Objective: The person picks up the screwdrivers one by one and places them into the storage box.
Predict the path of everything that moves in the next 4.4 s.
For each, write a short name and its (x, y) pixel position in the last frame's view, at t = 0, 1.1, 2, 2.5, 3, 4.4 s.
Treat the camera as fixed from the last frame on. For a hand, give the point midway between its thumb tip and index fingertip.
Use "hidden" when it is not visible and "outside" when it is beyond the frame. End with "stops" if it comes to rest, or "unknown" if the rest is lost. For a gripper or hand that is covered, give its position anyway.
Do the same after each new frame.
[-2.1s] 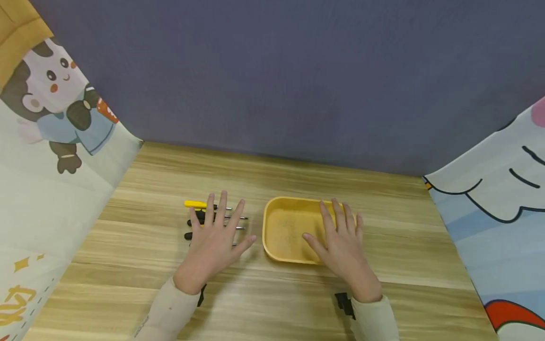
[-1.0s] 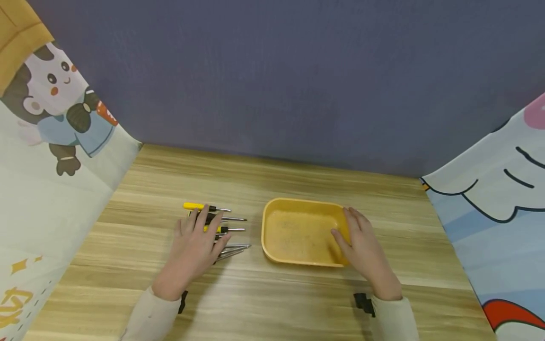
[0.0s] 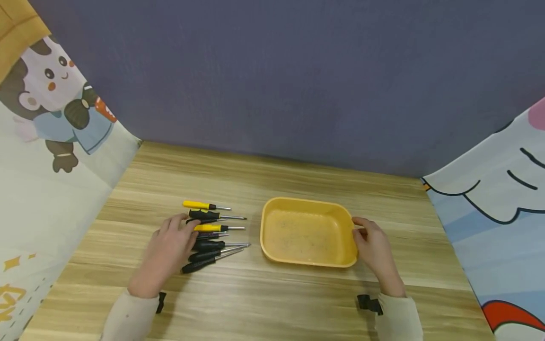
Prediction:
yellow-handled screwdriver: (218, 228) (232, 216) (240, 210) (279, 201) (316, 206) (318, 214)
left hand: (198, 229) (211, 228) (218, 223) (261, 211) (298, 211) (308, 212)

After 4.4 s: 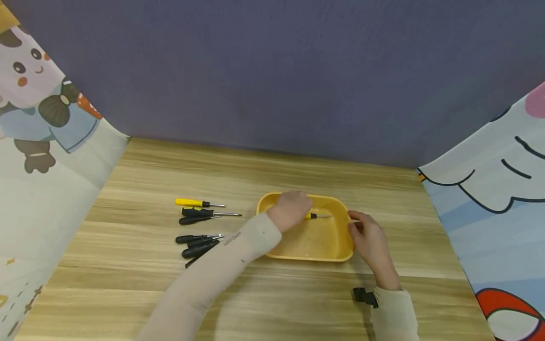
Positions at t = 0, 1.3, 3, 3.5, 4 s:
medium black screwdriver: (189, 264) (189, 264) (211, 264) (212, 251) (260, 225)
left hand: (301, 213) (210, 253) (204, 271) (206, 256) (252, 227)

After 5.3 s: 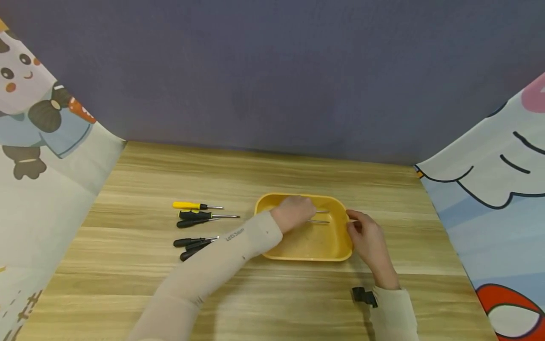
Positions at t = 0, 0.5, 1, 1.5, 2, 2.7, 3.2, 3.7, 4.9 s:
medium black screwdriver: (313, 221) (302, 229) stops
small black screwdriver: (192, 241) (192, 241) (192, 241) (192, 241) (194, 240) (195, 239) (197, 237) (197, 234) (245, 213)
left hand: (307, 217) (305, 219) (285, 224) (256, 231) (206, 232) (190, 244) (192, 243) (192, 241) (238, 219)

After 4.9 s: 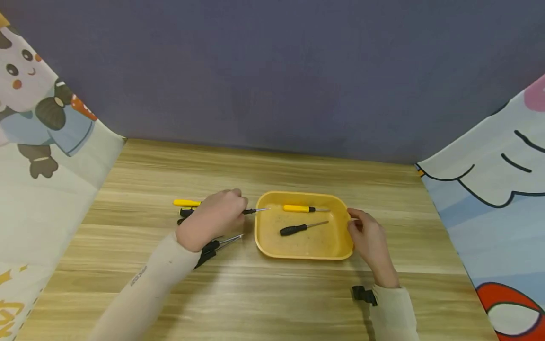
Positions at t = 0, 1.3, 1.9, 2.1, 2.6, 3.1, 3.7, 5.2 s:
small black screwdriver: (249, 211) (308, 219) (301, 214) stops
small black screwdriver: (207, 241) (207, 241) (207, 241) (207, 241) (207, 241) (207, 241) (206, 239) (240, 219)
left hand: (241, 217) (305, 219) (279, 217) (261, 215) (219, 226) (200, 242) (198, 247) (232, 227)

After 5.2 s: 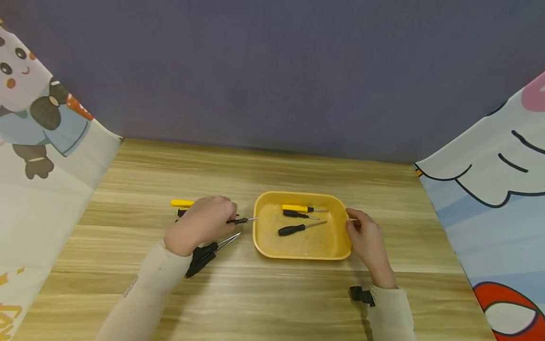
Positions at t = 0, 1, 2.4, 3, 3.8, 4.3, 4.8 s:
small black screwdriver: (239, 221) (305, 218) (298, 222) stops
thick-handled black screwdriver: (209, 248) (209, 248) (209, 248) (209, 248) (212, 248) (212, 245) (219, 228)
left hand: (230, 227) (301, 220) (250, 227) (207, 251) (205, 256) (204, 255) (209, 238)

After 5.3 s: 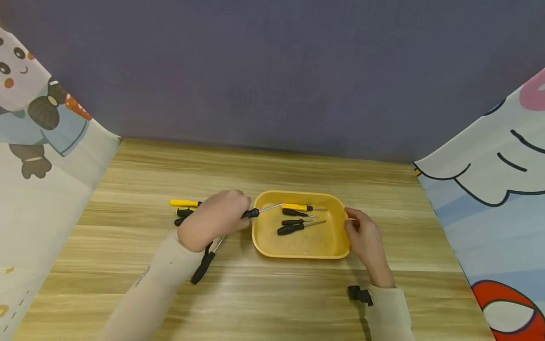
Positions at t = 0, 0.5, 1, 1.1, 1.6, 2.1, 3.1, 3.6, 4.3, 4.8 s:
thick-handled black screwdriver: (253, 212) (290, 211) (306, 217) (305, 217) (303, 217) (297, 217) stops
long black screwdriver: (210, 256) (210, 256) (210, 256) (210, 256) (210, 256) (210, 256) (210, 256) (211, 256) (211, 256) (217, 233)
left hand: (245, 221) (283, 217) (303, 219) (303, 219) (299, 218) (284, 225) (212, 255) (209, 265) (209, 266) (210, 242)

